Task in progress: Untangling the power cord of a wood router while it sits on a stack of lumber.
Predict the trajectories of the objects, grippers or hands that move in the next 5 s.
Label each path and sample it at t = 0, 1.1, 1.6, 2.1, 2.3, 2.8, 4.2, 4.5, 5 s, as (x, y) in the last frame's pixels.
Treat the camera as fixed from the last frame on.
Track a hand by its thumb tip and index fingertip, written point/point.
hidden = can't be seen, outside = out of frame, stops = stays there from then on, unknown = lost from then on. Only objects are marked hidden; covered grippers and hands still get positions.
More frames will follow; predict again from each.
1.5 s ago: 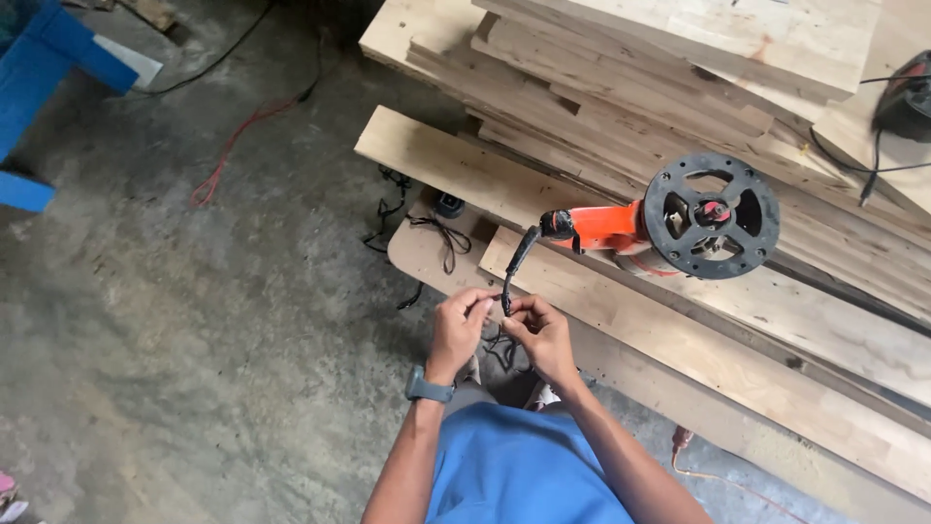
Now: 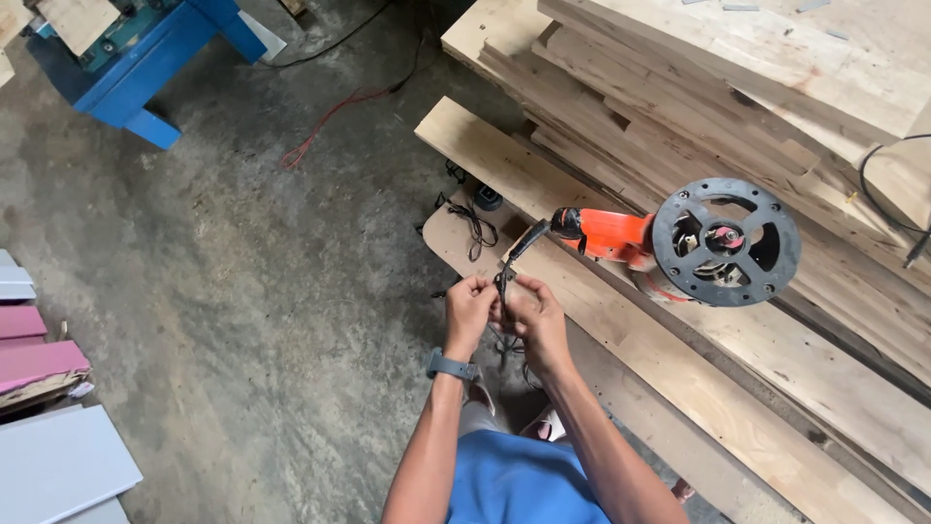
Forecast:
black router power cord: (502, 300) (480, 298) (466, 270) (474, 270) (464, 258) (460, 256) (465, 246) (472, 268) (461, 259)
black rubber wrapping strip: (503, 282) (503, 277) (503, 263) (496, 260) (488, 262) (468, 252) (475, 241) (482, 243) (473, 258)
left hand: (491, 289)/(495, 290) (483, 285)/(487, 280) (461, 266)/(457, 248) (465, 264)/(477, 275) (461, 252)/(466, 264) (461, 246)/(468, 264) (466, 238)/(467, 253) (481, 248)/(481, 262) (459, 258)/(461, 243)
right hand: (506, 297)/(515, 281) (507, 280)/(510, 277) (538, 265)/(540, 269) (486, 269)/(487, 272) (490, 269)/(489, 278) (483, 245)/(488, 240) (491, 249)/(494, 234) (479, 261)/(489, 236) (478, 266)/(475, 277)

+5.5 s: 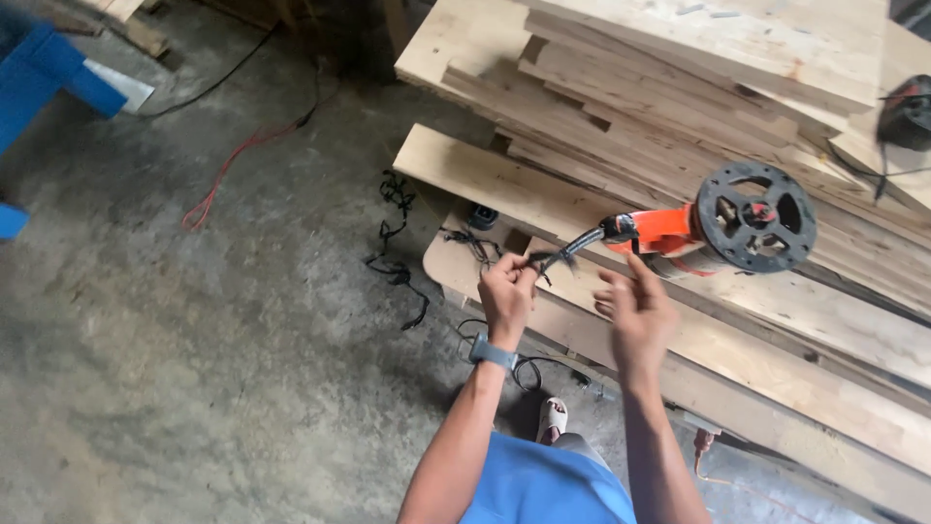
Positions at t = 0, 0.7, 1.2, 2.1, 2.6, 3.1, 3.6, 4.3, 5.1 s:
black router power cord: (527, 269) (523, 297) (543, 306) (531, 312) (540, 309) (541, 313) (535, 292) (537, 268) (543, 301)
black rubber wrapping strip: (553, 261) (546, 289) (551, 289) (578, 302) (573, 287) (564, 301) (556, 283) (556, 263) (559, 280)
left hand: (532, 271)/(536, 271) (521, 289)/(511, 274) (553, 296)/(564, 291) (533, 309)/(538, 290) (541, 314)/(540, 277) (550, 301)/(556, 292) (539, 289)/(536, 264) (532, 267)/(540, 273) (540, 284)/(550, 282)
right hand: (607, 290)/(614, 263) (555, 291)/(561, 293) (559, 280)/(568, 280) (557, 304)/(562, 300) (575, 299)/(579, 299) (559, 303)/(558, 296) (558, 289)/(563, 285) (572, 292)/(557, 246) (550, 289)/(549, 283)

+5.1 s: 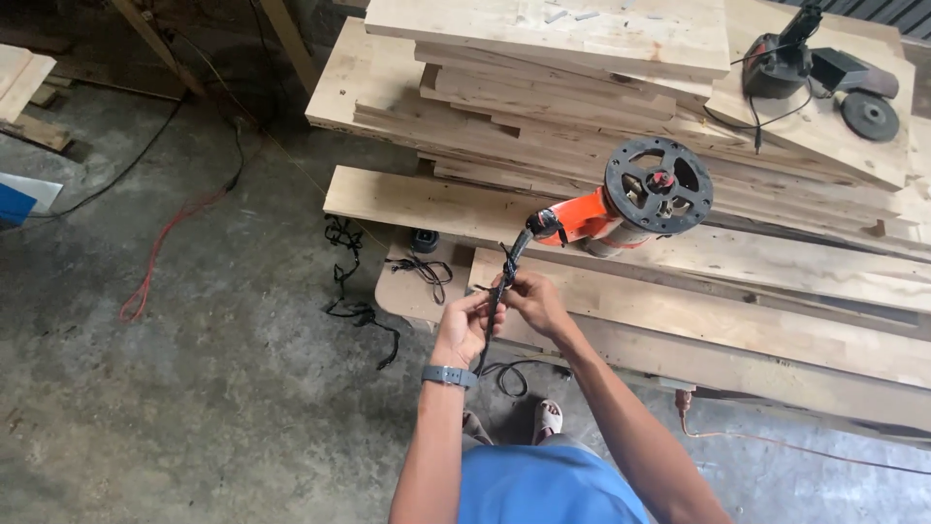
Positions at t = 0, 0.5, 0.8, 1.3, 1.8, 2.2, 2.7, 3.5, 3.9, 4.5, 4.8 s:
black router power cord: (493, 306) (475, 292) (483, 293) (492, 297) (472, 285) (483, 282) (470, 285) (471, 284) (480, 290) (466, 274) (483, 288)
black rubber wrapping strip: (502, 282) (492, 281) (489, 290) (499, 302) (500, 294) (468, 255) (488, 285) (482, 258) (500, 278) (500, 276) (466, 253)
left hand: (487, 290)/(496, 286) (477, 295)/(478, 279) (479, 300)/(484, 285) (485, 305)/(474, 289) (464, 289)/(455, 272) (481, 289)/(487, 277) (465, 288)/(477, 284) (467, 287)/(473, 276) (478, 298)/(486, 285) (460, 282)/(467, 266) (478, 296)/(481, 287)
right hand: (496, 293)/(493, 287) (495, 273)/(506, 276) (468, 245)/(437, 214) (500, 307)/(496, 271) (517, 303)/(519, 318) (454, 213)/(459, 225) (551, 219)/(540, 224) (486, 226)/(487, 225) (433, 190)/(431, 181) (521, 291)/(525, 305) (454, 220)/(461, 222)

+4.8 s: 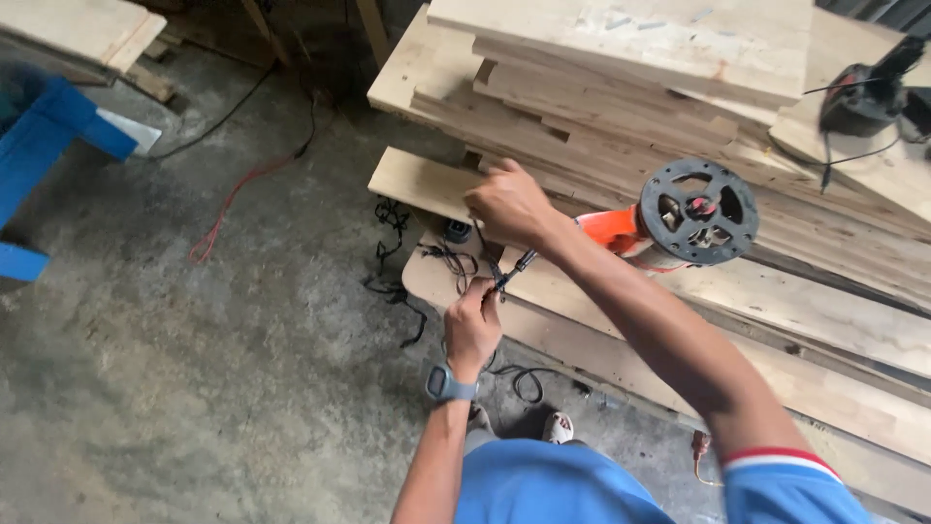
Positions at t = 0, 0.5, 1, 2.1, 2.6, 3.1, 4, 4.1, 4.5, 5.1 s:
black router power cord: (496, 287) (484, 271) (480, 265) (489, 278) (489, 286) (498, 293) (485, 275) (491, 281) (506, 297) (519, 275)
black rubber wrapping strip: (486, 250) (500, 274) (506, 283) (516, 281) (516, 288) (507, 227) (524, 300) (540, 293) (453, 135) (462, 159)
left hand: (490, 294)/(495, 286) (480, 276)/(493, 270) (470, 265)/(479, 250) (484, 279)/(496, 277) (487, 286)/(494, 275) (501, 299)/(502, 284) (480, 279)/(488, 261) (486, 288)/(491, 265) (509, 303)/(501, 274) (544, 269)/(535, 253)
right hand: (479, 217)/(486, 219) (519, 189)/(517, 185) (514, 299)/(512, 315) (524, 261)/(525, 253) (524, 296)/(528, 305) (478, 262)/(477, 259) (543, 316)/(551, 333) (550, 297)/(556, 311) (436, 199)/(442, 207) (513, 175)/(512, 166)

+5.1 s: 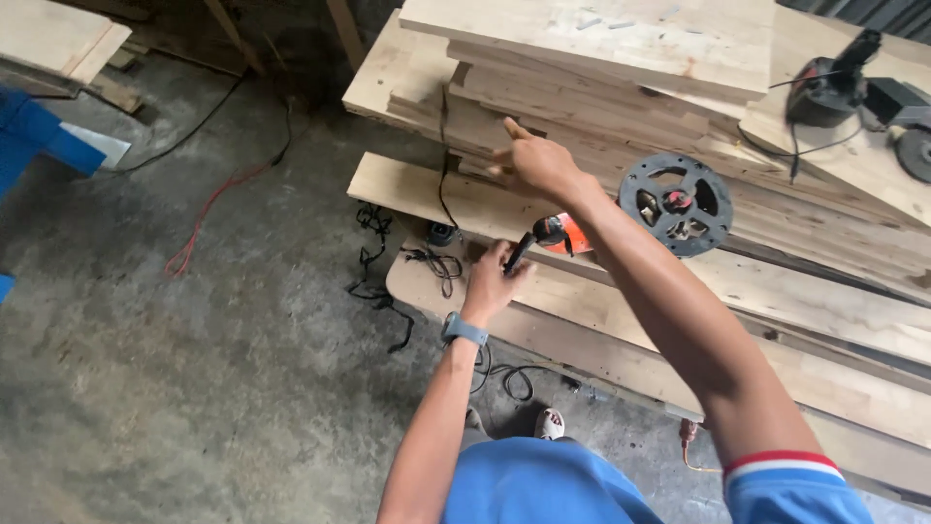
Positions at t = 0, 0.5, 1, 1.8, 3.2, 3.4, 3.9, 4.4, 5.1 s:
black router power cord: (505, 274) (491, 258) (490, 297) (490, 297) (516, 305) (516, 308) (492, 256) (485, 255) (498, 288)
black rubber wrapping strip: (444, 160) (451, 198) stops
short black rubber wrapping strip: (566, 240) (566, 240) (568, 239) (567, 219) (547, 250) (549, 261) (585, 278) (618, 266) (602, 251)
left hand: (530, 267)/(520, 251) (521, 251)/(519, 237) (531, 242)/(524, 210) (553, 211)/(550, 219) (525, 267)/(526, 271) (526, 265)/(531, 278) (511, 243)/(515, 252) (505, 241)/(514, 239) (580, 237)/(578, 238)
right hand: (495, 174)/(494, 165) (638, 243)/(642, 228) (567, 242)/(567, 243) (588, 223)/(568, 227) (544, 269)/(536, 260) (537, 260)/(534, 261) (567, 263)/(566, 274) (631, 263)/(629, 269) (603, 263)/(606, 248)

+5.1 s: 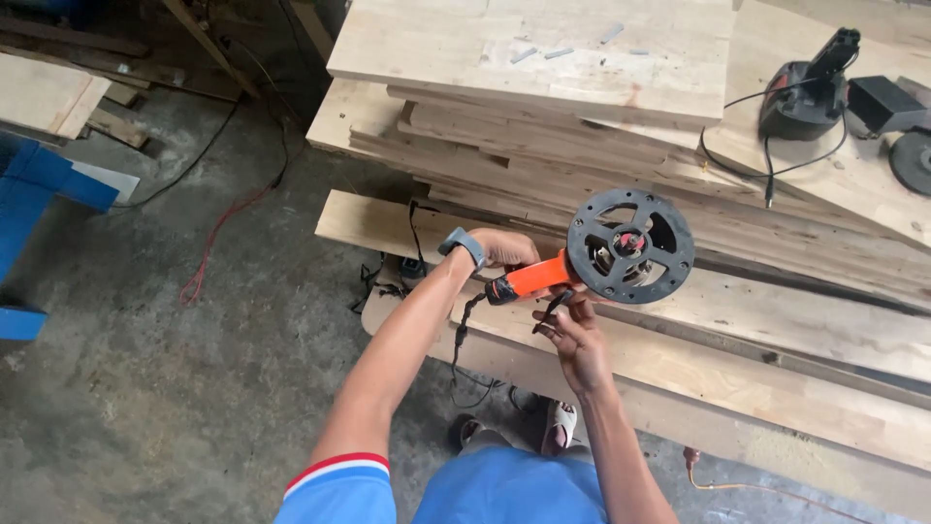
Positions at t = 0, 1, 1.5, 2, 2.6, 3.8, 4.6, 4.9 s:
black router power cord: (460, 336) (460, 336) (476, 353) (479, 374) (456, 369) (456, 369) (456, 369) (463, 357)
short black rubber wrapping strip: (554, 306) (465, 239) (472, 322) (491, 330) (501, 344) (513, 269) (470, 307) (488, 321)
left hand: (540, 282)/(540, 281) (453, 227)/(457, 237) (456, 339)/(465, 350) (485, 348)/(493, 343) (518, 309)/(510, 266) (531, 252)/(538, 252) (441, 314)/(445, 323) (490, 326)/(494, 334)
right hand: (560, 314)/(564, 297) (532, 283)/(516, 274) (532, 286)/(513, 274) (513, 317)/(500, 301) (492, 316)/(499, 321) (547, 307)/(556, 292) (548, 265)/(539, 276) (482, 310)/(488, 295)

